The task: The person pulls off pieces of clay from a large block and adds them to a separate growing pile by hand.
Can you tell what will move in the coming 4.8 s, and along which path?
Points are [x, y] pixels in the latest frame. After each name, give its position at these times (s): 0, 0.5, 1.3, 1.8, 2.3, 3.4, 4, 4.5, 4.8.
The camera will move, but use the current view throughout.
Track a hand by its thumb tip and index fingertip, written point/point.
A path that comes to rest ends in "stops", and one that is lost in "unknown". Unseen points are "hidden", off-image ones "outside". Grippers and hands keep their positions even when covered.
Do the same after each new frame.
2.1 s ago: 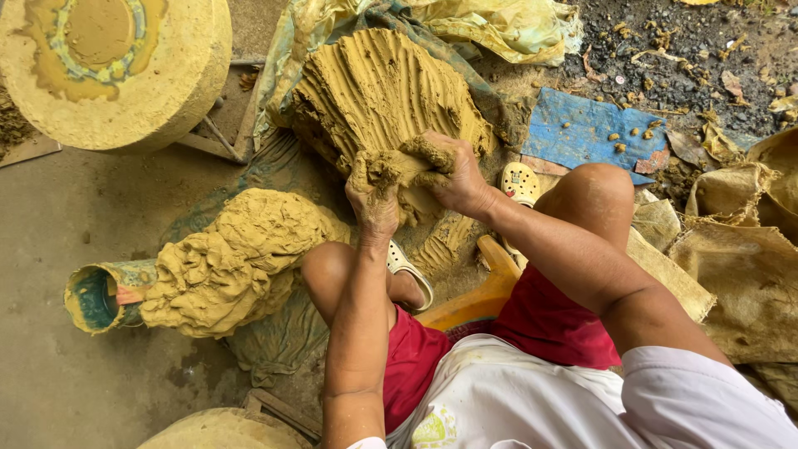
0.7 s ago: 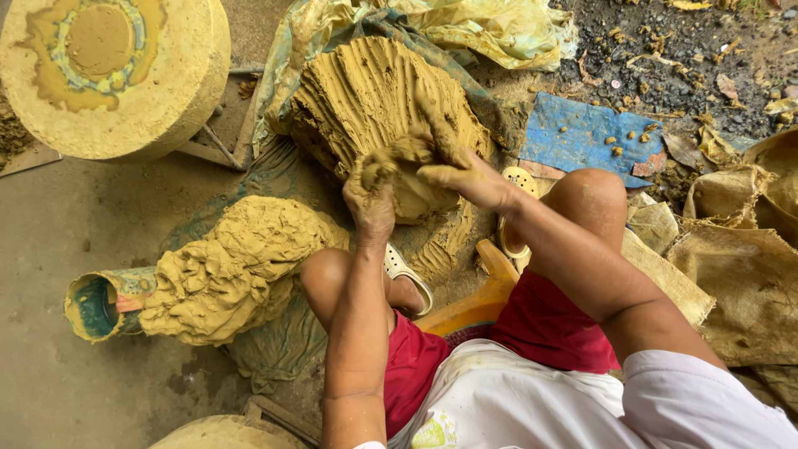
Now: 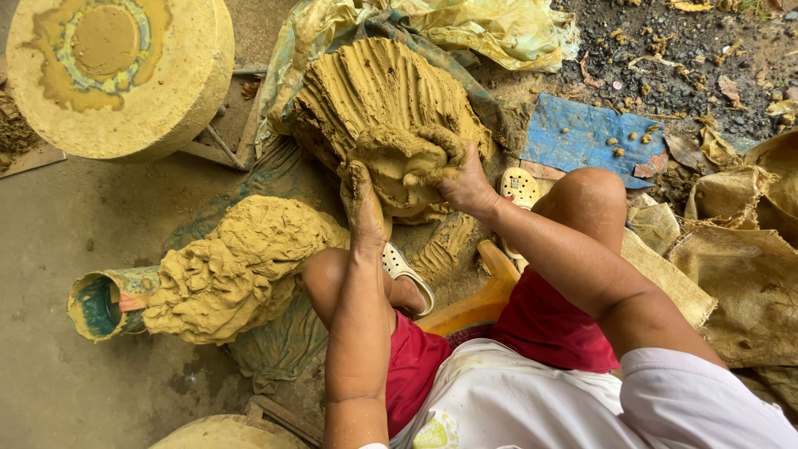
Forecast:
kneaded lump of yellow clay: [404, 171] [414, 180] [419, 160] [423, 160] [416, 164] [405, 164] [416, 172] [417, 182] [409, 185]
left hand: [361, 172]/[357, 151] [374, 188]/[376, 151] [445, 205]/[370, 157] [407, 176]/[393, 149] [420, 186]/[399, 162] [389, 196]/[368, 145] [404, 190]/[379, 152] [381, 204]/[367, 151] [377, 180]/[377, 180]
right hand: [413, 174]/[444, 137] [425, 169]/[465, 121] [438, 145]/[458, 120] [432, 146]/[459, 121] [431, 169]/[452, 124] [427, 148]/[434, 123] [424, 160]/[435, 121] [421, 181]/[419, 154] [421, 201]/[417, 108]

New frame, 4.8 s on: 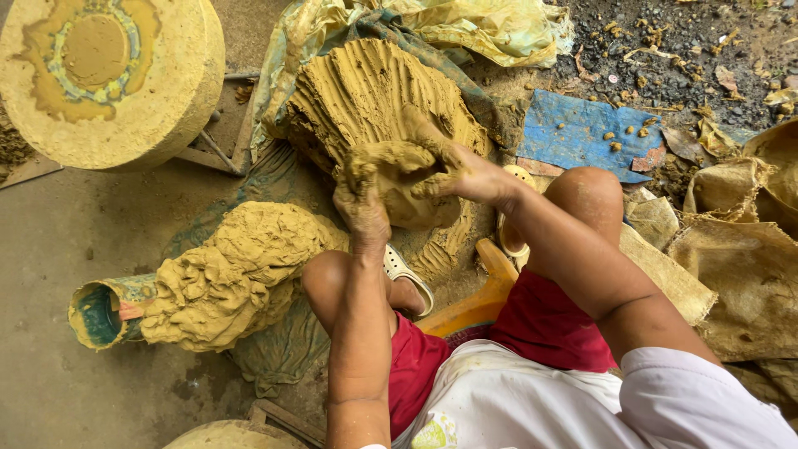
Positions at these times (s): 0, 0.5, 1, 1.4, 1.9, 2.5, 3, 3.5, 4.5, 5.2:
kneaded lump of yellow clay: [404, 182] [373, 167] [403, 177] [405, 184] [384, 178] [418, 182] [377, 166] [401, 175] [414, 157] [400, 173]
left hand: [371, 177]/[372, 178] [341, 182]/[334, 163] [350, 198]/[329, 144] [380, 185]/[363, 167] [323, 186]/[341, 167] [412, 202]/[397, 146] [354, 170]/[354, 151] [367, 168]/[373, 171] [375, 169]/[363, 147] [374, 168]/[363, 154]
right hand: [416, 197]/[409, 104] [399, 201]/[397, 138] [438, 168]/[429, 146] [445, 187]/[451, 135] [399, 207]/[398, 115] [425, 181]/[432, 125] [399, 232]/[409, 115] [421, 189]/[437, 136] [425, 150]/[437, 124] [432, 157]/[425, 80]

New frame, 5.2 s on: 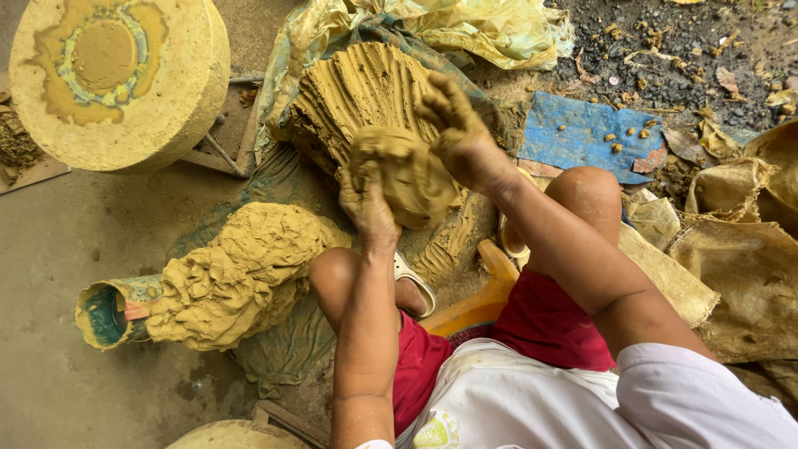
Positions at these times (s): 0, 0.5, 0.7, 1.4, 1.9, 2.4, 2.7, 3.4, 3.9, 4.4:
kneaded lump of yellow clay: [403, 175] [387, 168] [403, 169] [417, 184] [420, 167] [418, 171] [394, 171] [364, 173] stops
left hand: [376, 170]/[366, 156] [354, 169]/[341, 148] [367, 173]/[366, 151] [371, 170]/[380, 173] [410, 208]/[362, 138] [386, 177]/[378, 166] [361, 172]/[351, 160] [355, 176]/[338, 169] [365, 179]/[353, 172] [356, 172]/[334, 164]
right hand: [434, 159]/[428, 83] [422, 183]/[423, 140] [418, 158]/[453, 125] [425, 171]/[425, 132] [427, 151]/[437, 122] [421, 165]/[426, 126] [426, 169]/[427, 125] [408, 186]/[399, 162] [410, 207]/[391, 194] [418, 202]/[403, 193]

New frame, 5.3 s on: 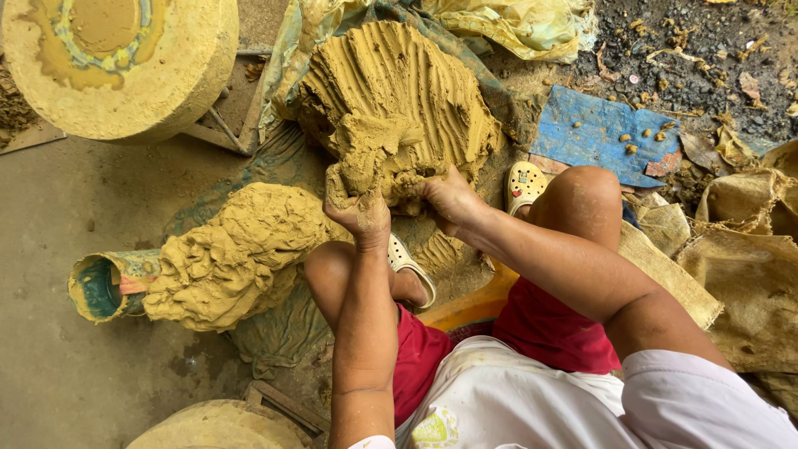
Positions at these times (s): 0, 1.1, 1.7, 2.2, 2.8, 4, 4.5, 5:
kneaded lump of yellow clay: [377, 160] [378, 161] [342, 165] [347, 166] [368, 158] [419, 168] [405, 158] [425, 179]
left hand: [375, 169]/[357, 163] [374, 172]/[354, 162] [336, 171]/[316, 165] [334, 166]/[317, 160] [343, 163]/[345, 145] [398, 164]/[389, 144] [372, 175]/[369, 142] [402, 191]/[391, 157]
right hand: [414, 194]/[425, 171] [448, 208]/[422, 195] [442, 186]/[440, 156] [458, 158]/[455, 154] [496, 97]/[526, 38] [442, 178]/[442, 100] [430, 178]/[431, 139] [437, 185]/[459, 139]

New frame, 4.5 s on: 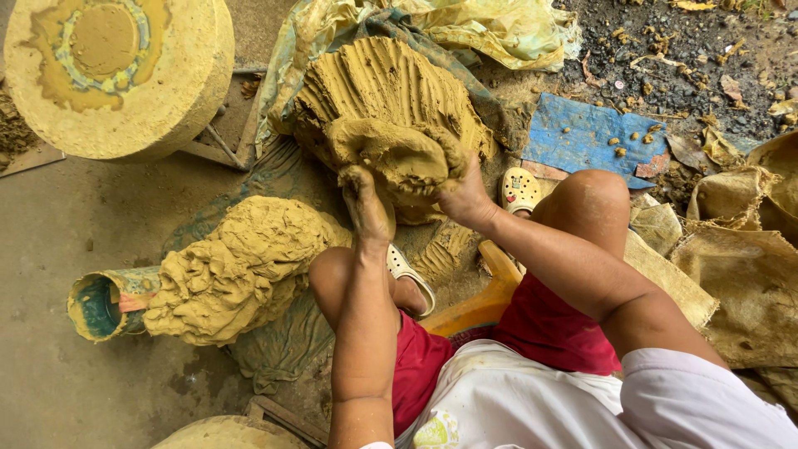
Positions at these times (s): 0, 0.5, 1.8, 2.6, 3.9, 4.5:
kneaded lump of yellow clay: [393, 162] [413, 182] [428, 159] [406, 170] [413, 159] [411, 160]
left hand: [361, 181]/[358, 148] [390, 195]/[378, 161] [383, 171]/[408, 169] [370, 170]/[374, 167] [398, 178]/[376, 146] [398, 175]/[384, 149]
right hand: [418, 181]/[417, 143] [425, 188]/[446, 142] [444, 158]/[470, 127] [442, 160]/[446, 72] [432, 157]/[431, 113] [415, 153]/[426, 126]

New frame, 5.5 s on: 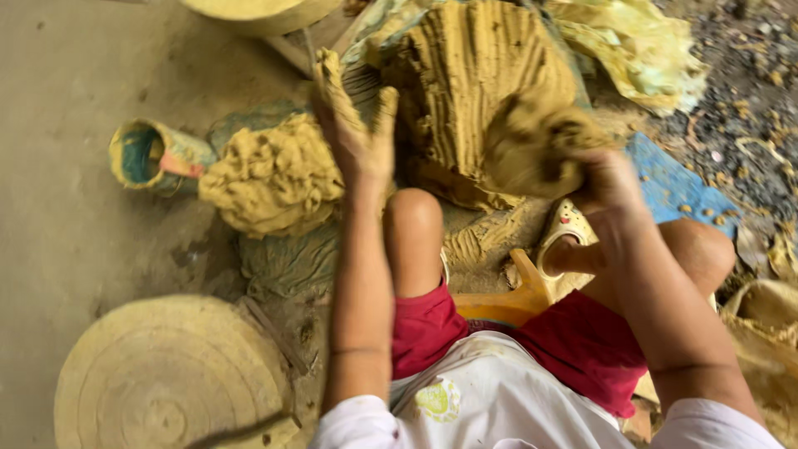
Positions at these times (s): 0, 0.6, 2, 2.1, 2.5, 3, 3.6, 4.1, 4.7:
small chunk of yellow clay: hidden hidden hidden hidden hidden [562, 70] [529, 126] [509, 131] [504, 136]
left hand: [392, 98]/[330, 67] [261, 196]/[244, 166] [259, 177]/[230, 177] [255, 176]/[231, 177] [256, 182]/[217, 176] [249, 186]/[213, 182] [248, 186]/[211, 179] [350, 116]/[323, 96] [494, 171]/[476, 117]
right hand: [567, 146]/[563, 126] [385, 128]/[391, 77] [535, 168]/[545, 164] [558, 145]/[559, 143] [571, 82]/[573, 78] [552, 69]/[559, 63] [528, 104]/[536, 116] [496, 160]/[501, 111] [520, 158]/[534, 133]

